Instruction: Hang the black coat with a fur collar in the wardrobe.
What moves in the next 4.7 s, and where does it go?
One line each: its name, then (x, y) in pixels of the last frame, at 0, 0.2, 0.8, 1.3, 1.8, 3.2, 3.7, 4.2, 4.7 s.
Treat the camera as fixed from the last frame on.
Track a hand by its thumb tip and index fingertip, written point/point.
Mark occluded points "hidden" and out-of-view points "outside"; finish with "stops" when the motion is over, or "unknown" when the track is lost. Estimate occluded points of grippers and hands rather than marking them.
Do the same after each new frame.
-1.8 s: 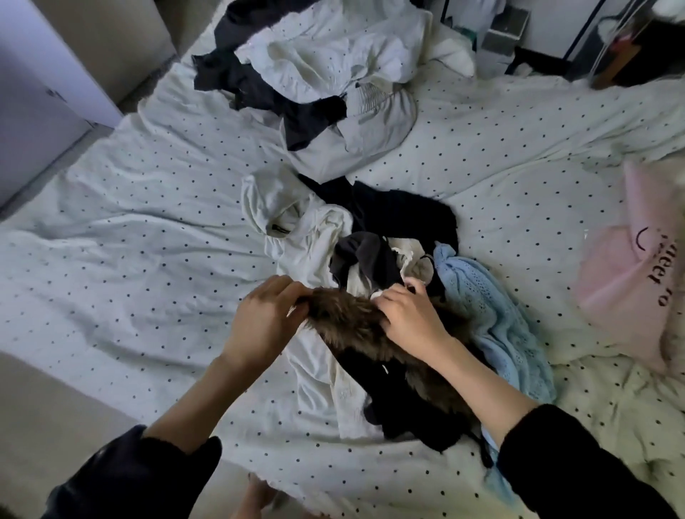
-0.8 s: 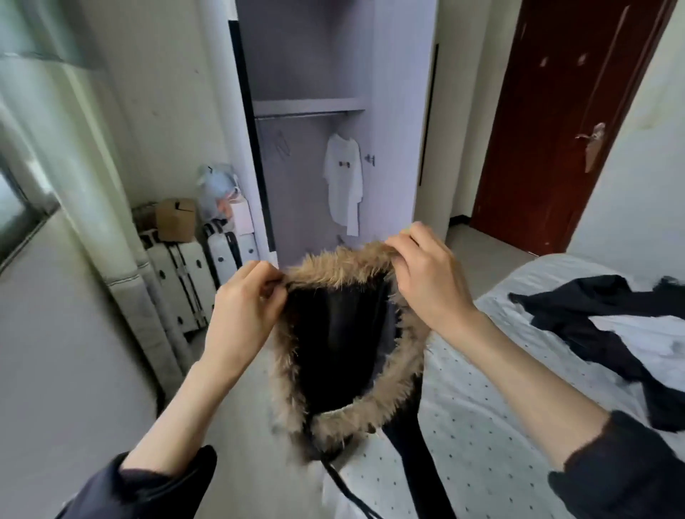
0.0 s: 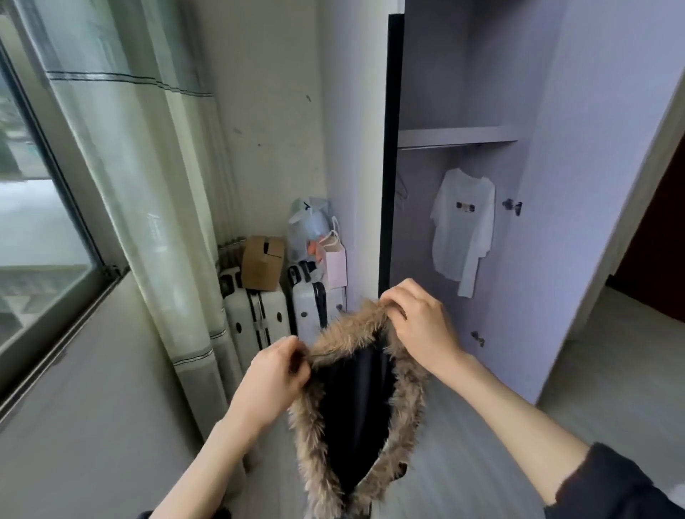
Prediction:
black coat with fur collar: (356, 412) (359, 364) (421, 288) (474, 247) (446, 224) (424, 216) (434, 218) (434, 225) (423, 235)
white wire hanger: hidden hidden hidden hidden hidden (417, 180) (447, 200) (454, 221) (456, 221)
left hand: (300, 363)/(303, 362) (317, 322)/(321, 318) (425, 257)/(420, 258) (454, 211)/(455, 209) (439, 206)/(435, 203) (405, 195)/(404, 197) (416, 200)/(415, 201) (414, 206)/(417, 206) (408, 212)/(404, 214)
right hand: (388, 303)/(382, 303) (382, 284)/(377, 282) (448, 246)/(445, 245) (478, 215)/(476, 215) (448, 194)/(443, 194) (417, 185)/(415, 178) (441, 201)/(445, 204) (455, 212)/(453, 215) (453, 213)/(457, 217)

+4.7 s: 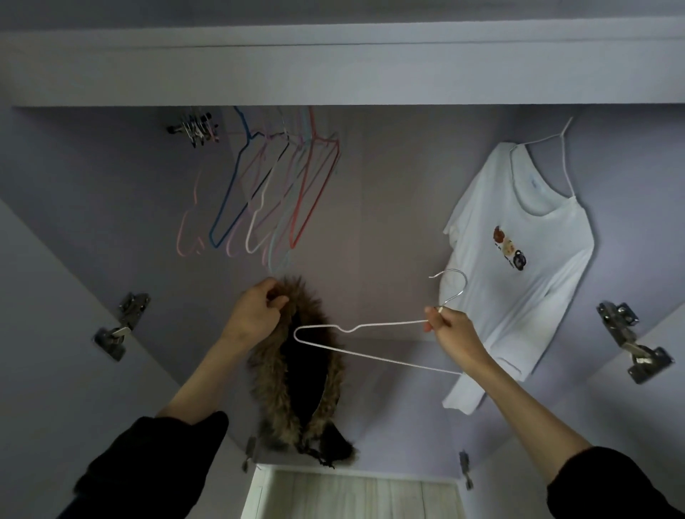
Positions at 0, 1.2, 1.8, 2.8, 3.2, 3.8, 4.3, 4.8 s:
black coat with fur collar: (300, 375) (327, 349) (306, 324) (346, 327) (351, 323) (345, 326) (355, 331) (401, 340)
white wire hanger: (423, 340) (368, 276) (317, 271) (315, 275) (331, 272) (340, 262) (369, 266) (412, 290)
left hand: (282, 296)/(278, 294) (325, 257)/(327, 243) (257, 257)/(271, 247) (239, 271)/(255, 262) (268, 274)/(278, 273) (281, 268)/(292, 266) (319, 268)/(319, 248) (310, 246)/(310, 225)
right hand: (427, 308)/(427, 332) (390, 277)/(395, 287) (426, 290)/(419, 283) (455, 285)/(435, 285) (482, 272)/(473, 265) (396, 296)/(416, 294) (365, 235)/(379, 252) (406, 267)/(416, 275)

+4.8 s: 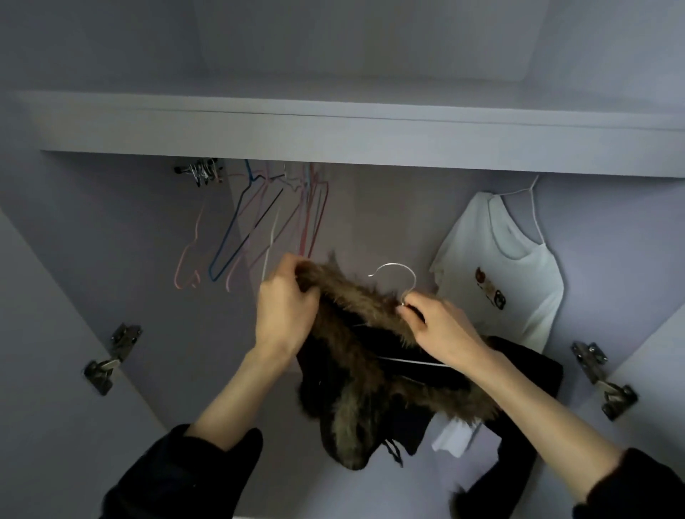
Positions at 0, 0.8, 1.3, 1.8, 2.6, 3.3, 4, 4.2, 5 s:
black coat with fur collar: (391, 375) (398, 379) (405, 382) (363, 366) (372, 367) (443, 372) (438, 378) (426, 383) (433, 393)
white wire hanger: (401, 326) (420, 316) (419, 317) (369, 300) (383, 304) (460, 307) (448, 309) (441, 318) (442, 312)
left hand: (307, 283)/(308, 263) (352, 298)/(359, 301) (371, 315)/(363, 295) (306, 285)/(313, 282) (324, 290)/(327, 294) (290, 313)/(292, 313) (359, 301)/(364, 297) (362, 287)/(367, 284) (373, 285)/(376, 278)
right hand: (395, 305)/(405, 313) (412, 287)/(422, 306) (411, 281)/(420, 295) (434, 307)/(426, 301) (400, 283)/(399, 272) (452, 284)/(454, 296) (439, 283)/(435, 298) (434, 295)/(425, 305) (472, 325)/(456, 322)

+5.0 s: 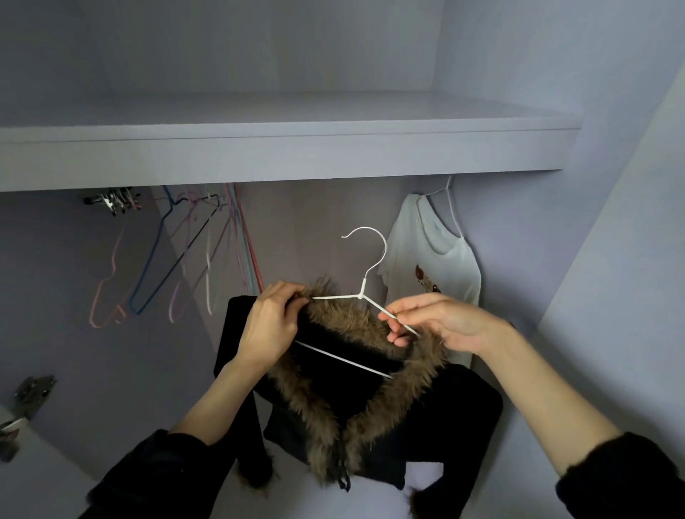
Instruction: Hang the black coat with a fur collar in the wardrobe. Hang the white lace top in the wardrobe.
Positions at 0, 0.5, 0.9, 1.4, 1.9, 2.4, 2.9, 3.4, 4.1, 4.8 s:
black coat with fur collar: (353, 396) (413, 386) (446, 409) (426, 330) (414, 281) (429, 286) (452, 318) (447, 414) hidden hidden
white wire hanger: (356, 316) (403, 294) (413, 334) (424, 250) (422, 201) (447, 193) (454, 198) hidden hidden hidden
left hand: (299, 297)/(303, 289) (325, 254)/(342, 224) (315, 238)/(346, 175) (314, 221)/(352, 155) (309, 230)/(349, 158) (307, 232)/(346, 160) (313, 267)/(330, 210) outside unknown
right hand: (394, 323)/(378, 322) (429, 311)/(413, 298) (434, 349)/(420, 340) (435, 270)/(425, 256) (429, 214)/(421, 203) (450, 213)/(447, 205) (410, 261)/(418, 236) outside unknown

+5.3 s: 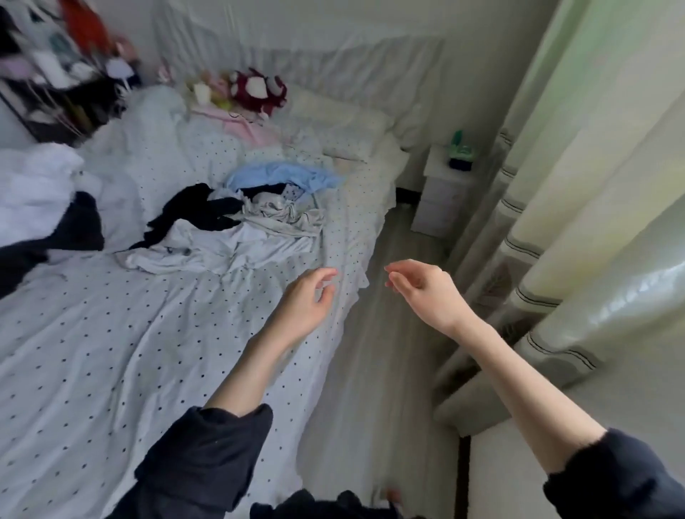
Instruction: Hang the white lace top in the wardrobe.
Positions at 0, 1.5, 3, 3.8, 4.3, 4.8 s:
white lace top: (284, 214) (272, 218) (278, 213) (253, 216) (251, 217) (258, 212)
left hand: (330, 283)/(337, 269) (263, 205)/(255, 204) (247, 190)/(251, 192) (218, 220)/(228, 223) (210, 249)/(206, 257) (233, 237)/(233, 245)
right hand: (392, 274)/(382, 270) (270, 197)/(270, 203) (277, 183)/(271, 179) (223, 206)/(204, 207) (200, 229)/(202, 229) (189, 197)/(190, 198)

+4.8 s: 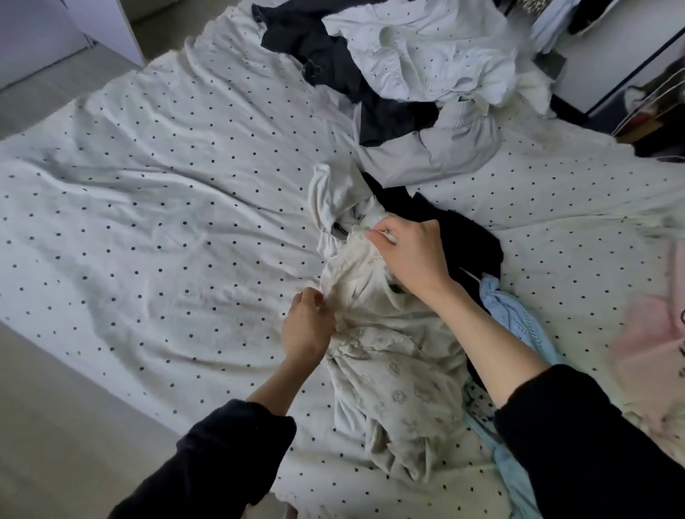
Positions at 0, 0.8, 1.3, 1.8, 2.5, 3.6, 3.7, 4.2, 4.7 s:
white lace top: (391, 348) (114, 294) hidden hidden outside outside outside outside outside

